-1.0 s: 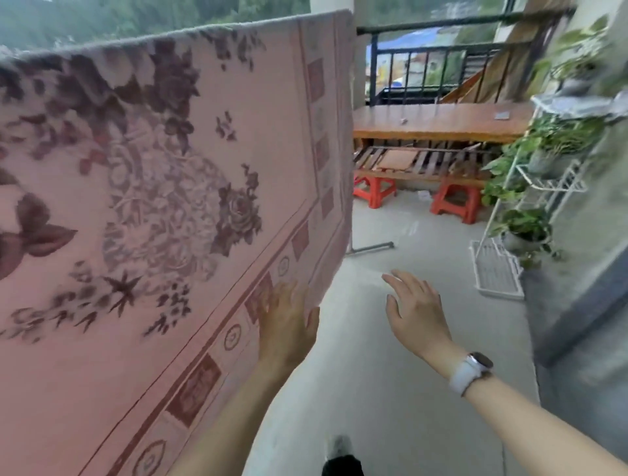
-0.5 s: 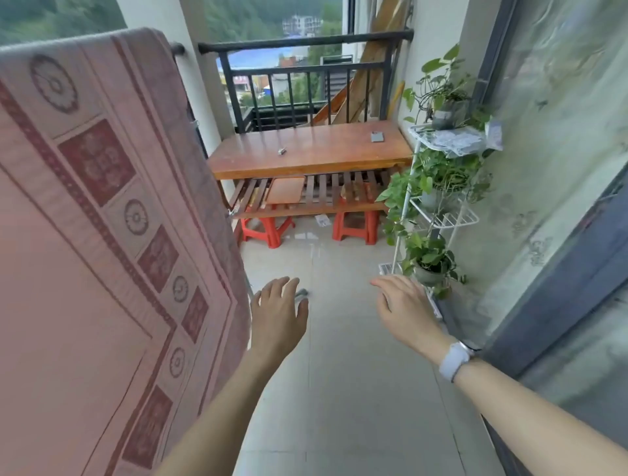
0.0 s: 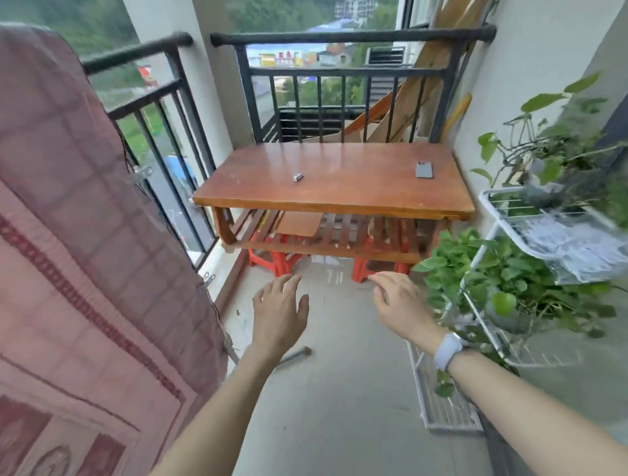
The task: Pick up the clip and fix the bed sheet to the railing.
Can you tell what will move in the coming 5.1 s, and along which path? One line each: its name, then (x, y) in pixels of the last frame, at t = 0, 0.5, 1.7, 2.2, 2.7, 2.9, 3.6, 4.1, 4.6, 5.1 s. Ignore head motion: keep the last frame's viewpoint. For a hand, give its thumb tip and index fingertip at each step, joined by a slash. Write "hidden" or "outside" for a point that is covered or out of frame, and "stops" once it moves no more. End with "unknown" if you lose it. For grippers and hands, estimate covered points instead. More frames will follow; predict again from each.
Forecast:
gray plastic clip: (298, 178) (298, 178) (267, 180) (222, 258) outside hidden hidden hidden hidden hidden
left hand: (302, 295)/(298, 274) (278, 202)/(274, 197) (267, 198)/(255, 196) (231, 291)/(209, 299) outside unknown
right hand: (379, 290)/(371, 280) (320, 192)/(314, 191) (267, 175)/(266, 179) (220, 256)/(215, 259) outside unknown

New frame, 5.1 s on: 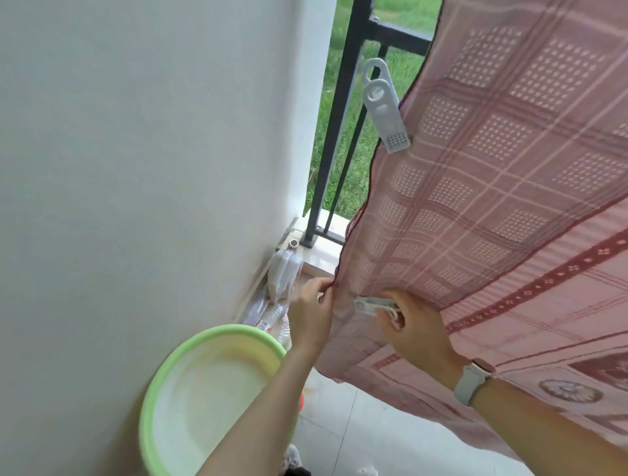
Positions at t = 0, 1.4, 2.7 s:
gray plastic clip: (376, 307) (356, 310) hidden
left hand: (329, 288)/(333, 284) (328, 276)/(338, 272) (322, 277)/(325, 277)
right hand: (378, 309)/(380, 300) (348, 291)/(335, 267) (316, 256)/(325, 262)

